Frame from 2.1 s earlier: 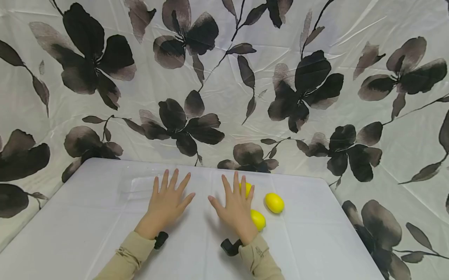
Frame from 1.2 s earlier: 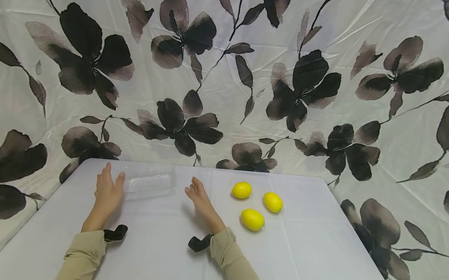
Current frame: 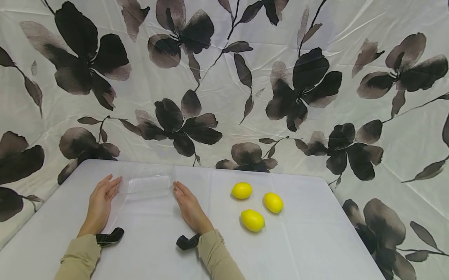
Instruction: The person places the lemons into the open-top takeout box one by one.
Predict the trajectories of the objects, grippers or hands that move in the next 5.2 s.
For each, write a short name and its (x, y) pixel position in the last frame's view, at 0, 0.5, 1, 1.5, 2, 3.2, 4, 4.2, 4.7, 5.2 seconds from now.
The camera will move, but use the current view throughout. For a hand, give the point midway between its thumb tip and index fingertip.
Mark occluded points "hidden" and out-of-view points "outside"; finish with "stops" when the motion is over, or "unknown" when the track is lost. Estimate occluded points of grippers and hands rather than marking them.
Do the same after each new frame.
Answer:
clear plastic takeout box: (147, 183) (146, 182) (147, 184) (149, 186) (154, 191) (172, 199) (186, 205) (191, 207) (199, 213) (206, 212)
left hand: (106, 176) (109, 177) (111, 178) (117, 178) (124, 180) (147, 179) (171, 178) (177, 179) (190, 183) (196, 183)
right hand: (171, 186) (171, 187) (168, 190) (167, 191) (174, 195) (187, 213) (195, 225) (198, 228) (203, 237) (206, 236)

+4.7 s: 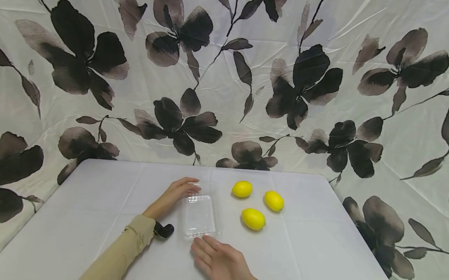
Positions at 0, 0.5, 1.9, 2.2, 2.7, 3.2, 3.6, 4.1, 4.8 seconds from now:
clear plastic takeout box: (199, 212) (207, 211) stops
left hand: (190, 182) (196, 182) (186, 190) (189, 202) (194, 210) unknown
right hand: (203, 236) (206, 235) (232, 218) (251, 197) (249, 200) (243, 206) (243, 207) (242, 211) (240, 217)

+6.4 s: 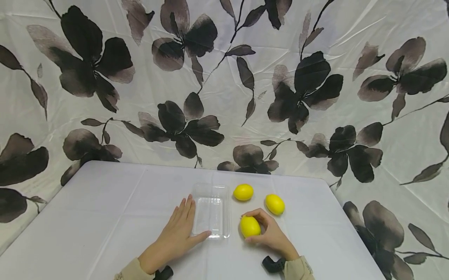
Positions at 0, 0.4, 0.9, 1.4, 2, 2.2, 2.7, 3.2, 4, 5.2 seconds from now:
yellow lemon: (250, 227) (250, 217) (242, 200) (230, 190) (214, 195) (211, 199) (207, 206) (205, 205) (204, 201) (204, 201)
right hand: (239, 224) (239, 214) (233, 198) (218, 185) (201, 193) (199, 197) (196, 200) (195, 204) (198, 198) (229, 169)

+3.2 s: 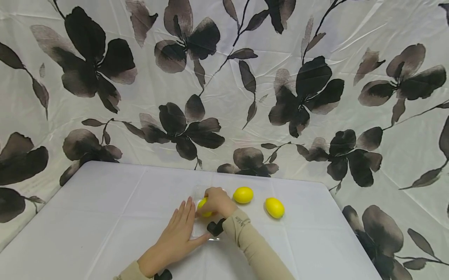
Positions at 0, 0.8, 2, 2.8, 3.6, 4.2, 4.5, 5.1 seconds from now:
yellow lemon: (243, 195) (243, 195) (243, 195) (242, 195) (243, 199) (244, 194) (241, 191) (224, 200)
right hand: (195, 206) (199, 200) (230, 172) (234, 188) (230, 193) (235, 189) (232, 186) (214, 198)

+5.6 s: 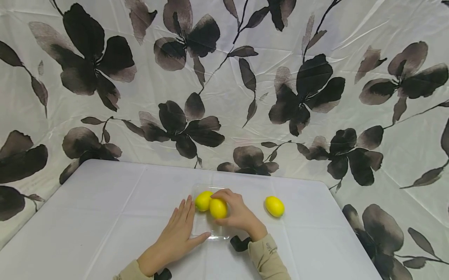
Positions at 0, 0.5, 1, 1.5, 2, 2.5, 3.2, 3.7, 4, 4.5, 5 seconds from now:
yellow lemon: (218, 208) (216, 213) (216, 215) stops
yellow lemon: (274, 206) (274, 206) (274, 206) (274, 206) (274, 206) (274, 206) (274, 206) (273, 207) (273, 206) (265, 200) (247, 197)
right hand: (207, 208) (206, 213) (207, 215) (205, 215) (219, 196) (256, 186) (267, 203) (264, 204) (263, 202) (255, 198) (238, 196)

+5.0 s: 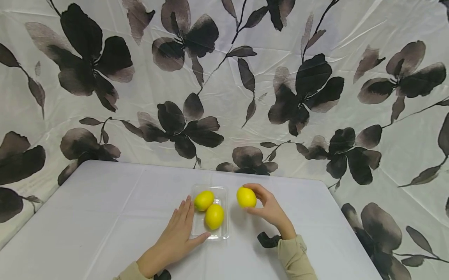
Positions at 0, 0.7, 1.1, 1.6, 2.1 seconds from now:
yellow lemon: (246, 198) (207, 216) (202, 221) (198, 226) (199, 229)
right hand: (237, 196) (196, 216) (191, 220) (187, 223) (188, 228)

